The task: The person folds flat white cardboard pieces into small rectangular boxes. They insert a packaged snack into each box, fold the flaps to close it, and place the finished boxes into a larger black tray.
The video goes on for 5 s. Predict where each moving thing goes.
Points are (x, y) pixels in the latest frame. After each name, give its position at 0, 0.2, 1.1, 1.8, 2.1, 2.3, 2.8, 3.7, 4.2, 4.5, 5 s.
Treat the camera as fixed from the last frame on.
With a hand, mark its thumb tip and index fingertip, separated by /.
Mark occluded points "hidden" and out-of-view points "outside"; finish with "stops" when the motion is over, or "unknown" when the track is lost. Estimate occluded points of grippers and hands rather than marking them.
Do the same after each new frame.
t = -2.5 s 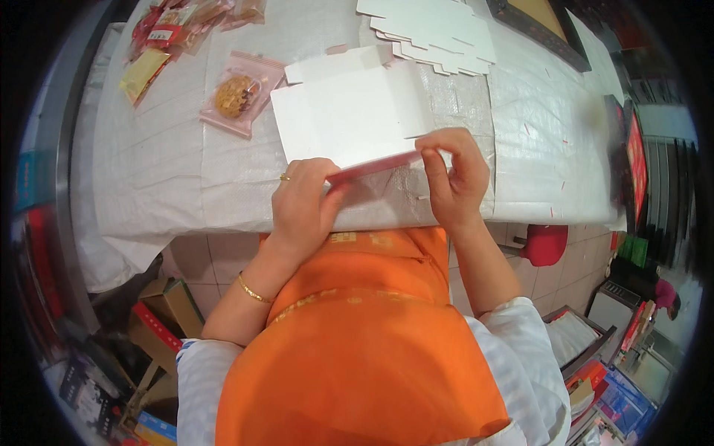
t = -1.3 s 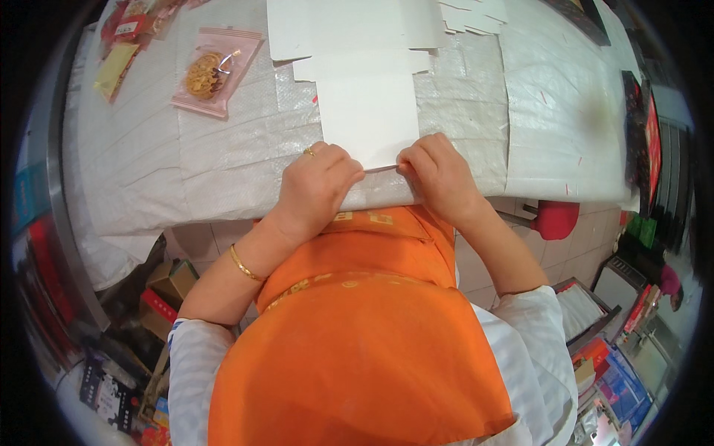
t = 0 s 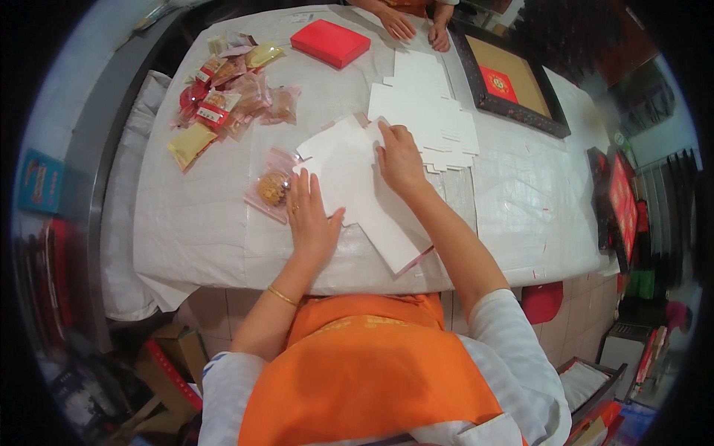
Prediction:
red and white cardboard box blank: (359, 184) (357, 184) (356, 184) (465, 178) (404, 168) (423, 187) (445, 199) (409, 196) (403, 193) (403, 185) (397, 180)
red and white cardboard box blank: hidden hidden hidden (376, 184) (368, 184) (374, 178) (424, 195) (404, 210) (403, 204) (403, 199) (399, 192)
stack of white cardboard box blanks: (359, 187) (356, 187) (393, 229) stops
left hand: (339, 213)/(315, 176) (345, 221)/(319, 185) (333, 222)/(300, 191) (339, 177)/(321, 142) (344, 169)/(338, 164) (345, 176)/(344, 165) (402, 218)/(398, 203) (392, 214)/(382, 173) (386, 212)/(371, 166) (385, 204)/(367, 162) (376, 188)/(366, 162)
right hand: (381, 151)/(383, 126) (372, 139)/(371, 116) (370, 128)/(373, 126) (465, 96)/(462, 99) (425, 111)/(420, 113) (451, 121)/(447, 120) (450, 126)/(446, 131) (433, 115)/(430, 121) (429, 113)/(425, 118) (426, 111)/(421, 117) (426, 112)/(415, 119)

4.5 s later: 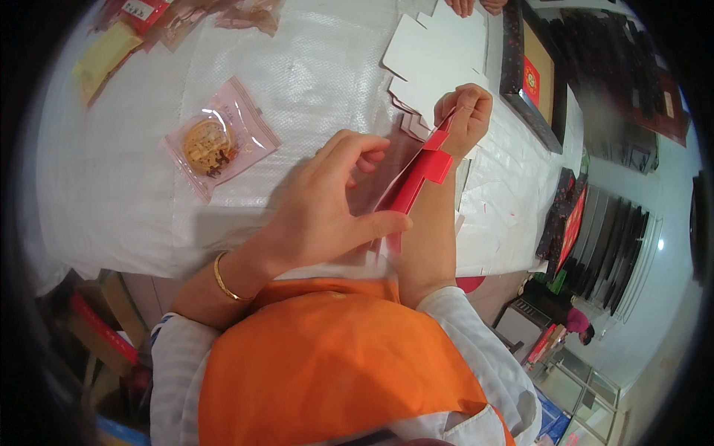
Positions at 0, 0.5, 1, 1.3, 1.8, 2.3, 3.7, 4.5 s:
red and white cardboard box blank: (415, 184) (406, 168) (369, 163) (365, 159) (360, 153) (359, 151) (437, 210) (475, 260)
red and white cardboard box blank: (398, 185) (392, 170) (354, 162) (351, 161) (346, 155) (344, 152) (373, 182) (396, 173)
left hand: (401, 226)/(386, 145) (391, 195)/(378, 137) (368, 174)/(370, 145) (364, 172)/(368, 144) (361, 160)/(359, 148) (360, 161)/(358, 146) (347, 181)/(336, 174) (343, 179)/(315, 184)
right hand: (469, 88)/(458, 91) (466, 86)/(446, 86) (423, 143)/(415, 154) (380, 147)/(383, 152) (372, 155)/(374, 157) (374, 154)/(375, 156) (480, 209)/(477, 195) (487, 273)/(479, 275)

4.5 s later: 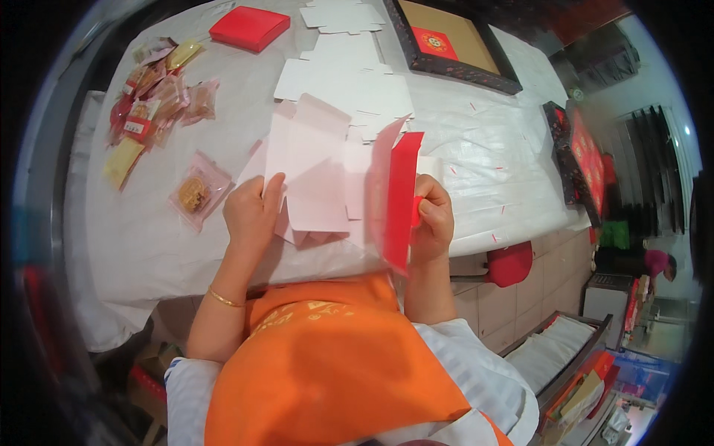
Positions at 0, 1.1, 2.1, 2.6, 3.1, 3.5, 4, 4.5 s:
red and white cardboard box blank: (396, 195) (314, 200) (294, 176) (279, 254) (290, 261) (271, 263) (265, 271) (263, 271)
red and white cardboard box blank: (317, 167) (292, 172) stops
left hand: (281, 189)/(261, 197) (282, 208)/(282, 194) (217, 154)/(213, 119) (262, 266)/(243, 219) (263, 275)/(254, 247) (254, 266)/(245, 246) (252, 271)/(239, 251) (251, 273)/(238, 252)
right hand: (419, 204)/(415, 211) (469, 194)/(479, 180) (308, 205)/(307, 193) (314, 291)/(301, 274) (308, 205)/(304, 188) (263, 216)/(270, 214) (252, 231)/(241, 228) (256, 238)/(256, 229)

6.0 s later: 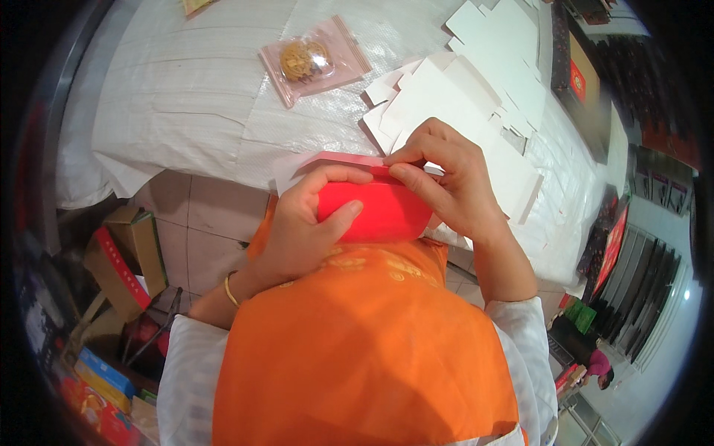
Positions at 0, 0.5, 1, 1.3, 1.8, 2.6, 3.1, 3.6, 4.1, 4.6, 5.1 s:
left hand: (358, 206)/(364, 178) (355, 207)/(353, 176) (355, 208)/(353, 178) (355, 209)/(354, 179) (353, 205)/(352, 176) (349, 206)/(354, 187) (345, 203)/(352, 185) (342, 198)/(335, 183) (336, 189)/(312, 179) (332, 186)/(307, 176) (335, 181)/(311, 172)
right hand: (401, 170)/(396, 165) (391, 172)/(387, 164) (390, 172)/(388, 166) (389, 176)/(389, 170) (383, 181)/(385, 168) (392, 189)/(386, 173) (388, 188)/(388, 175) (391, 195)/(391, 181) (392, 192)/(387, 177) (393, 191)/(380, 176) (387, 183)/(369, 171)

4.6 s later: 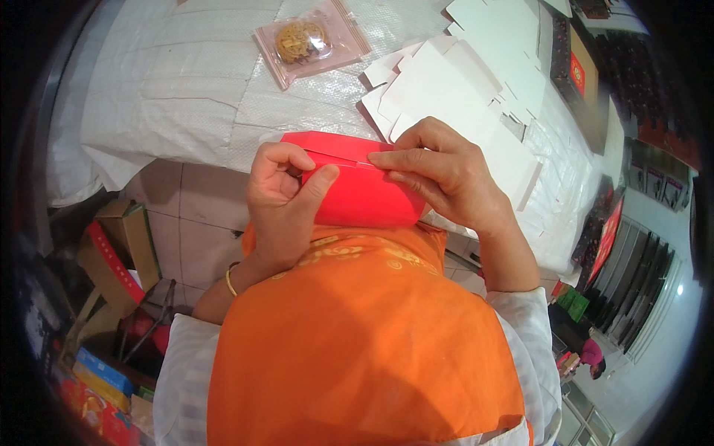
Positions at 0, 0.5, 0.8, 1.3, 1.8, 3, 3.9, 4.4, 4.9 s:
red and white cardboard box blank: (361, 186) (363, 184) (361, 185) (377, 138) (404, 146) (438, 180) (455, 196) (454, 208) (454, 214)
left hand: (331, 170)/(305, 160) (334, 164)/(309, 155) (334, 168)/(299, 167) (306, 126)/(277, 72) (354, 132)/(344, 80) (403, 152)/(407, 107) (437, 128)/(416, 138) (456, 153)/(439, 114) (461, 146)/(457, 139)
right hand: (395, 176)/(382, 160) (389, 167)/(370, 154) (393, 170)/(367, 162) (427, 121)/(413, 71) (455, 145)/(468, 88) (546, 169)/(510, 133) (505, 156)/(501, 155) (511, 171)/(483, 149) (505, 164)/(488, 152)

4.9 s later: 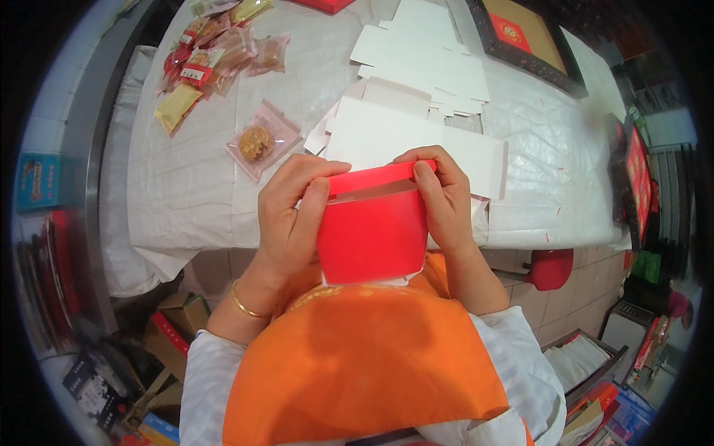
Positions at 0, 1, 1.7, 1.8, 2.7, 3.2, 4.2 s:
red and white cardboard box blank: (373, 229) (362, 240) (364, 240) (363, 239) (364, 239) (369, 240) (365, 250)
left hand: (322, 178)/(341, 171) (326, 198)/(345, 191) (333, 204)/(352, 198) (332, 203)/(352, 198) (347, 215)/(345, 196) (370, 212)/(361, 199) (377, 220)/(374, 213)
right hand: (416, 165)/(398, 163) (412, 205)/(384, 198) (412, 199)/(384, 193) (408, 196)/(382, 191) (397, 195)/(369, 194) (397, 192)/(365, 195) (392, 204)/(367, 200)

